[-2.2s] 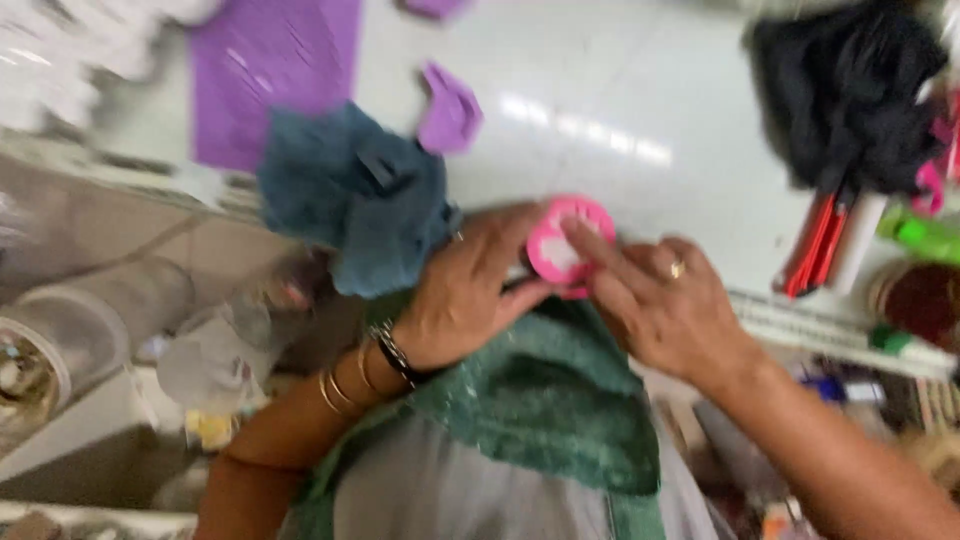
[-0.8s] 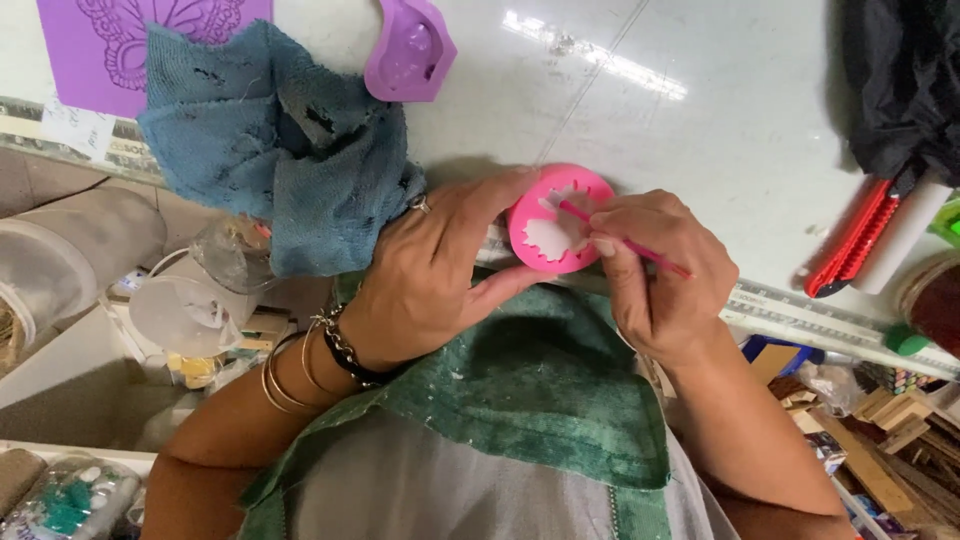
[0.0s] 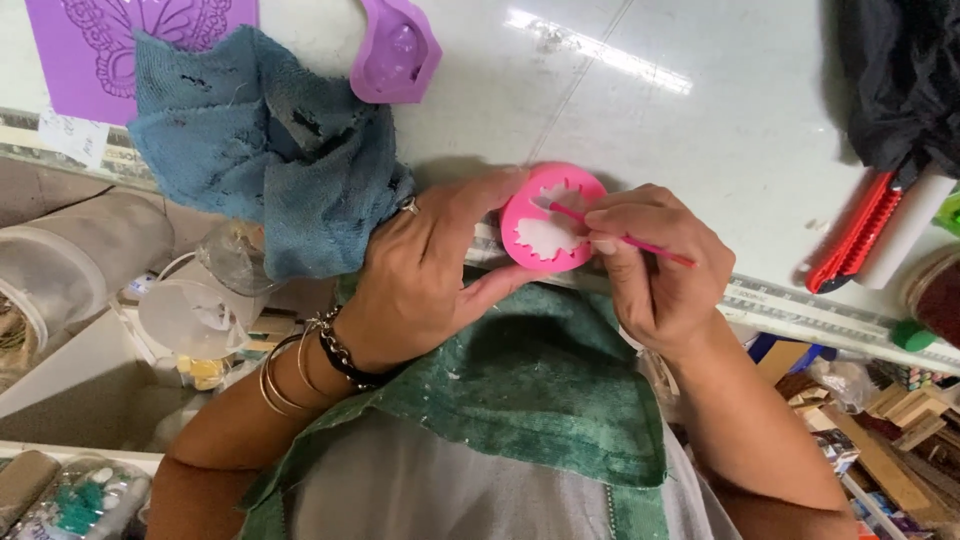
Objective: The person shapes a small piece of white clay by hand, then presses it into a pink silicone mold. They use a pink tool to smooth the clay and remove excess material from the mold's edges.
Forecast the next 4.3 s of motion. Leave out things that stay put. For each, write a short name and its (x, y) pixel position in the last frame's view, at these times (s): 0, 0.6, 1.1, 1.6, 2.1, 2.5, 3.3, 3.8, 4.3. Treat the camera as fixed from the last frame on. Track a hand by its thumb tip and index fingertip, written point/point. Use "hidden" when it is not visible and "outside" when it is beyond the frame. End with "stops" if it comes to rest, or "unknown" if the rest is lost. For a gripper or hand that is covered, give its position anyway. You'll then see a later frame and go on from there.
round pink silicone mold with white clay: (554, 218) (554, 217) (556, 219) (559, 221) (564, 232) (572, 242) (571, 241) (571, 248) (566, 252)
thin pink sculpting tool: (619, 234) (600, 245) (617, 250) (611, 259) (641, 283) (610, 277) (603, 275) (568, 330) (560, 324)
left hand: (553, 276)/(509, 178) (556, 275)/(510, 179) (560, 275)/(525, 177) (563, 269)/(535, 181) (583, 285)/(528, 196) (585, 279)/(553, 191) (574, 268)/(550, 191) (583, 312)/(539, 198) (584, 315)/(535, 202)
right hand: (607, 228)/(601, 220) (588, 241)/(587, 231) (605, 243)/(606, 231) (602, 251)/(600, 240) (635, 283)/(622, 274) (606, 270)/(600, 262) (591, 265)/(595, 257) (581, 292)/(600, 332) (593, 303)/(589, 315)

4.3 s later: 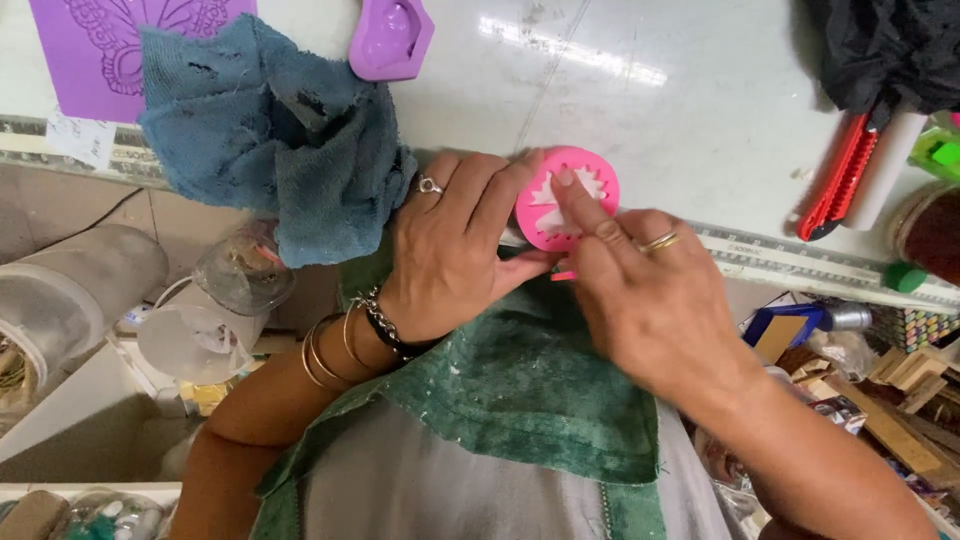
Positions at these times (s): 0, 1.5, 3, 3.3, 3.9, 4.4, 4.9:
round pink silicone mold with white clay: (567, 199) (583, 208) (603, 216) stops
thin pink sculpting tool: (567, 276) (575, 276) (627, 250) (619, 245) (630, 254) (629, 249) (654, 261)
left hand: (590, 261)/(533, 153) (614, 278)/(540, 185) (640, 255)/(574, 173) (638, 256)/(569, 176) (642, 258)/(573, 176) (638, 250)/(574, 177) (646, 258)/(571, 180)
right hand: (597, 253)/(594, 264) (602, 247)/(603, 267) (627, 263)/(644, 249) (613, 249)/(630, 240) (621, 258)/(634, 246) (628, 254)/(638, 245) (646, 264)/(658, 245)

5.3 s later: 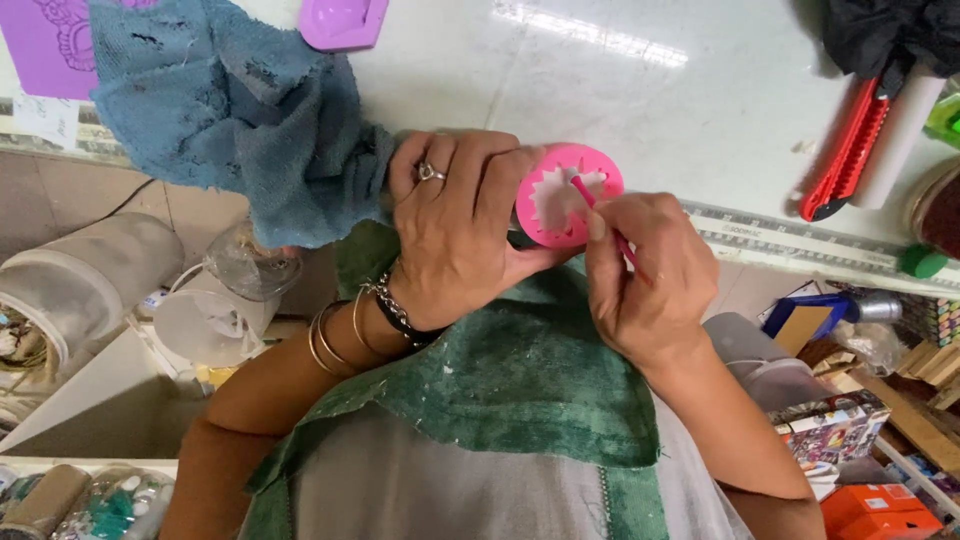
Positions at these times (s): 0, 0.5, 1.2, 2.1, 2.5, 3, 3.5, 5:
round pink silicone mold with white clay: (569, 195) (567, 196) (566, 194) (607, 292) (645, 361) (656, 388) (635, 370) (675, 349)
thin pink sculpting tool: (612, 229) (612, 218) (607, 232) (696, 297) (740, 356) (752, 401) (735, 379) (774, 350)
left hand: (606, 235)/(533, 154) (609, 238)/(532, 156) (601, 231)/(528, 158) (580, 295)/(588, 224) (626, 387)/(621, 315) (623, 405)/(616, 365) (598, 384)/(595, 309) (631, 387)/(636, 300)
right hand: (598, 215)/(643, 238) (602, 212)/(612, 206) (606, 215)/(607, 215) (654, 290)/(632, 251) (675, 350)/(653, 302) (692, 379)/(665, 336) (671, 369)/(653, 333) (664, 312)/(670, 339)

